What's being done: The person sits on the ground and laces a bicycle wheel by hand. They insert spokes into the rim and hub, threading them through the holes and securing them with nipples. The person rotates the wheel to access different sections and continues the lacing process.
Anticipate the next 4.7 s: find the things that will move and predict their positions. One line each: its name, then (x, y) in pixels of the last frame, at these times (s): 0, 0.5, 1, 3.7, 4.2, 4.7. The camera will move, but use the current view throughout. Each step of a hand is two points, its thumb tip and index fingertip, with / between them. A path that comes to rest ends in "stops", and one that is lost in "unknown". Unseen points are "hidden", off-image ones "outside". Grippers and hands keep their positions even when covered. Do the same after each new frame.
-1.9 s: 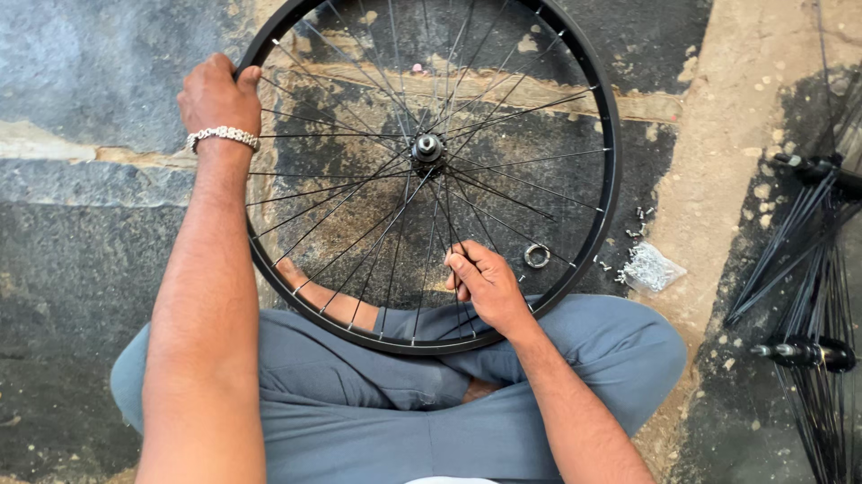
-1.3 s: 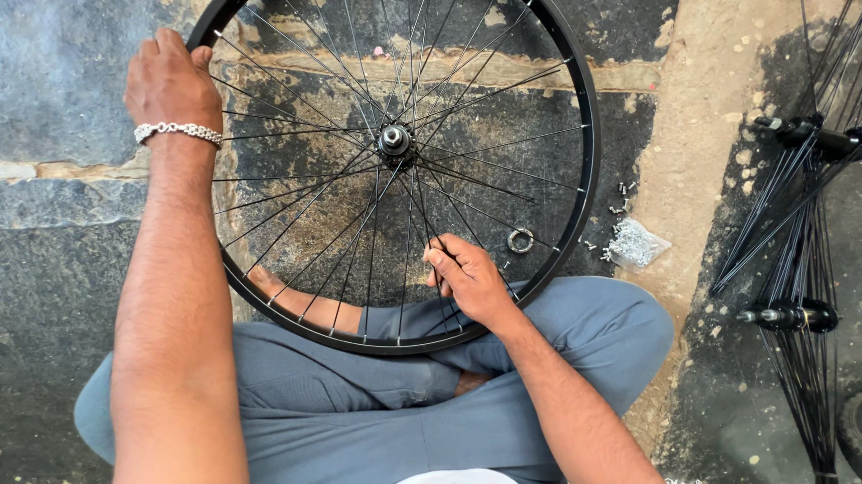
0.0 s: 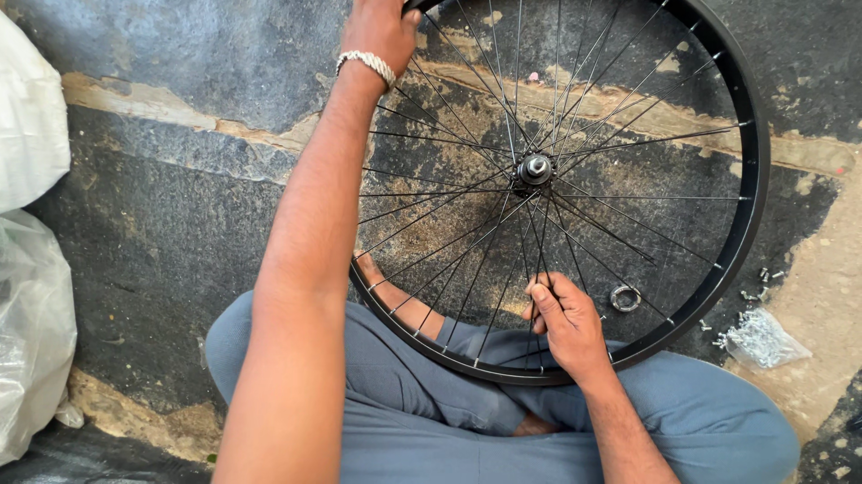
black spoked bicycle wheel: (535, 172) (535, 174) (535, 173) (541, 177) (538, 182) (529, 207)
left hand: (421, 8)/outside (446, 6)/outside (425, 17)/(410, 3) unknown
right hand: (537, 287)/(528, 294) (536, 289)/(528, 295) (537, 289)/(528, 297) (549, 294)/(544, 302) stops

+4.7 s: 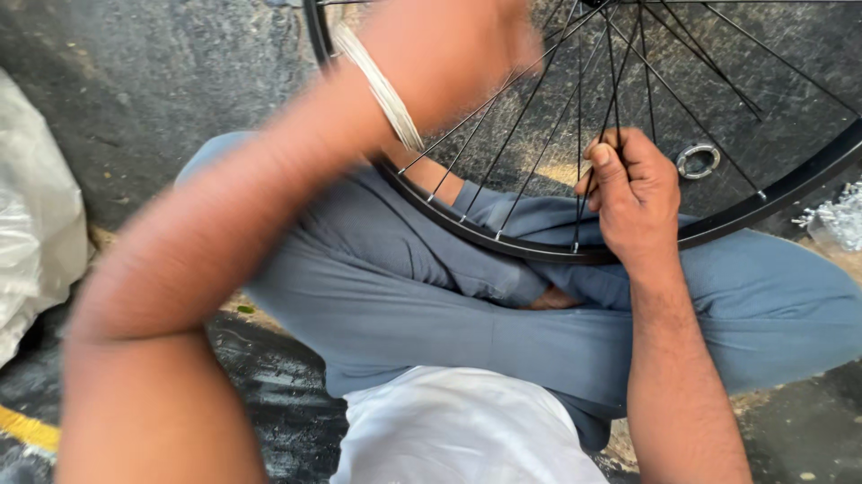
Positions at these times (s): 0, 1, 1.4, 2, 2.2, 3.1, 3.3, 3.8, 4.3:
black spoked bicycle wheel: (595, 20) (602, 4) (602, 1) outside (598, 1) (595, 43) (591, 48) (596, 40) outside
right hand: (598, 144)/(589, 159) (590, 139)/(580, 150) (588, 138)/(579, 152) (589, 140)/(579, 150) (589, 140)/(579, 151) (581, 147)/(570, 161) (582, 151)/(570, 161) (600, 153)/(586, 156) (613, 150)/(598, 142)

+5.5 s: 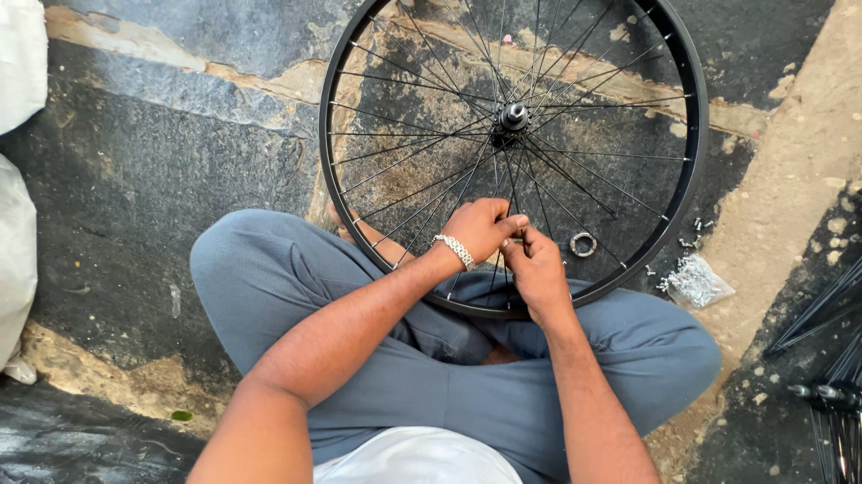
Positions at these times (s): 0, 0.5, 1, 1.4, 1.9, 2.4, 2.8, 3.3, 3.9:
black spoked bicycle wheel: (512, 124) (512, 130) (508, 129) (510, 132) (511, 131) (511, 129) (556, 84) (540, 101) (547, 101)
left hand: (523, 220)/(498, 229) (542, 115)/(515, 95) (575, 110)/(570, 53) (553, 115)/(565, 66) (557, 113)/(561, 81) (554, 102)/(569, 66) (584, 65)/(605, 29) (579, 77)/(591, 46) unknown
right hand: (503, 239)/(499, 239) (499, 246)/(504, 262) (498, 245)/(505, 262) (499, 249)/(506, 265) (498, 249)/(506, 264) (498, 244)/(504, 256) (510, 225)/(505, 216) (511, 223)/(506, 222) (519, 224)/(511, 222)

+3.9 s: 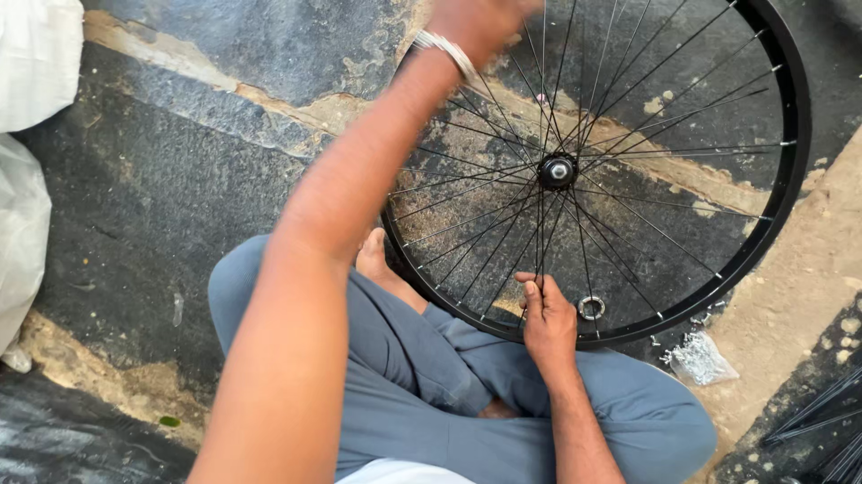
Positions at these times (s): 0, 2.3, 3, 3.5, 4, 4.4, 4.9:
black spoked bicycle wheel: (572, 164) (561, 170) (565, 165) (559, 161) (560, 163) (555, 183) (551, 214)
right hand: (530, 281)/(522, 276) (525, 282)/(521, 282) (526, 284)/(528, 283) (524, 281)/(521, 291) (553, 288)/(552, 284) (542, 292)/(544, 286) (556, 294)/(559, 291)

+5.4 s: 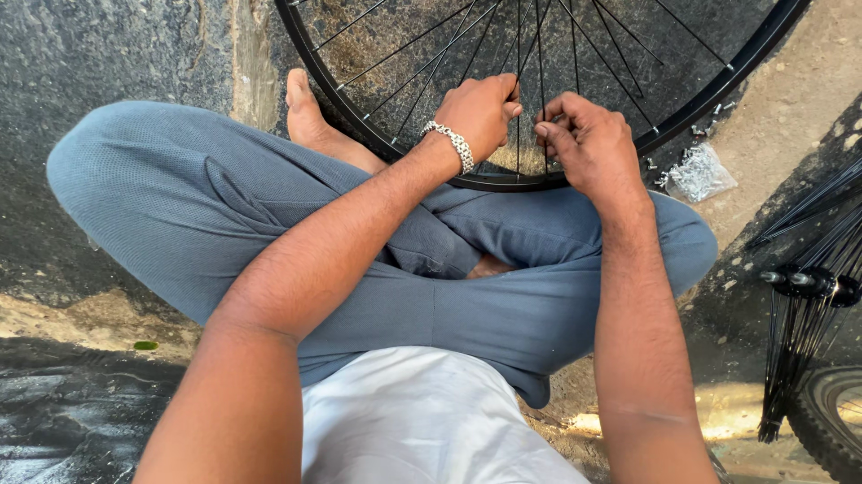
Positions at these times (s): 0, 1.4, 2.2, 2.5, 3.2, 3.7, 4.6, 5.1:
black spoked bicycle wheel: (532, 20) outside outside outside outside outside (623, 54) (594, 100)
small silver spoke nipple: hidden hidden hidden hidden hidden (782, 238) (629, 300) (634, 323)
left hand: (522, 104)/(509, 109) (486, 165)/(473, 157) (550, 182)/(534, 181) (542, 188)/(527, 186) (546, 184)/(530, 180) (541, 185)/(529, 178) (634, 281)/(615, 277) (631, 283)/(625, 281)
right hand: (541, 126)/(544, 122) (683, 161)/(693, 148) (640, 170)/(651, 165) (650, 162)/(658, 158) (664, 155)/(668, 142) (783, 241)/(777, 244) (631, 309)/(634, 298) (631, 329)/(636, 317)

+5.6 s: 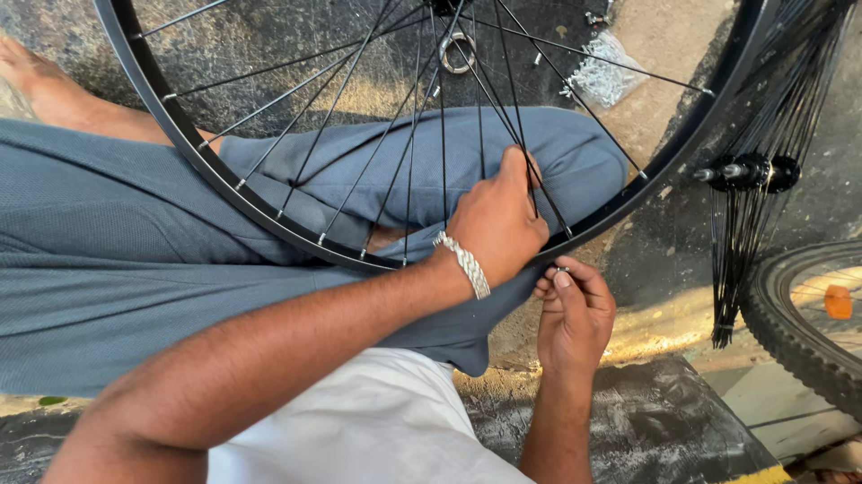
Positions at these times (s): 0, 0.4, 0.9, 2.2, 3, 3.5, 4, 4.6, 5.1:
small silver spoke nipple: (562, 269) (556, 268) (544, 271) hidden hidden hidden hidden hidden hidden
left hand: (532, 214)/(527, 174) (533, 225)/(524, 146) (526, 238)/(534, 229) (528, 235)/(528, 238) (527, 240)/(520, 239) (527, 245)/(527, 242) (524, 251)/(519, 243) (526, 249)/(522, 239) (530, 248)/(526, 237)
right hand: (564, 275)/(565, 260) (557, 274)/(560, 260) (546, 277)/(548, 263) (531, 271)/(536, 263) (530, 264)/(531, 263) (528, 263)/(532, 262) (528, 260)/(530, 260) stops

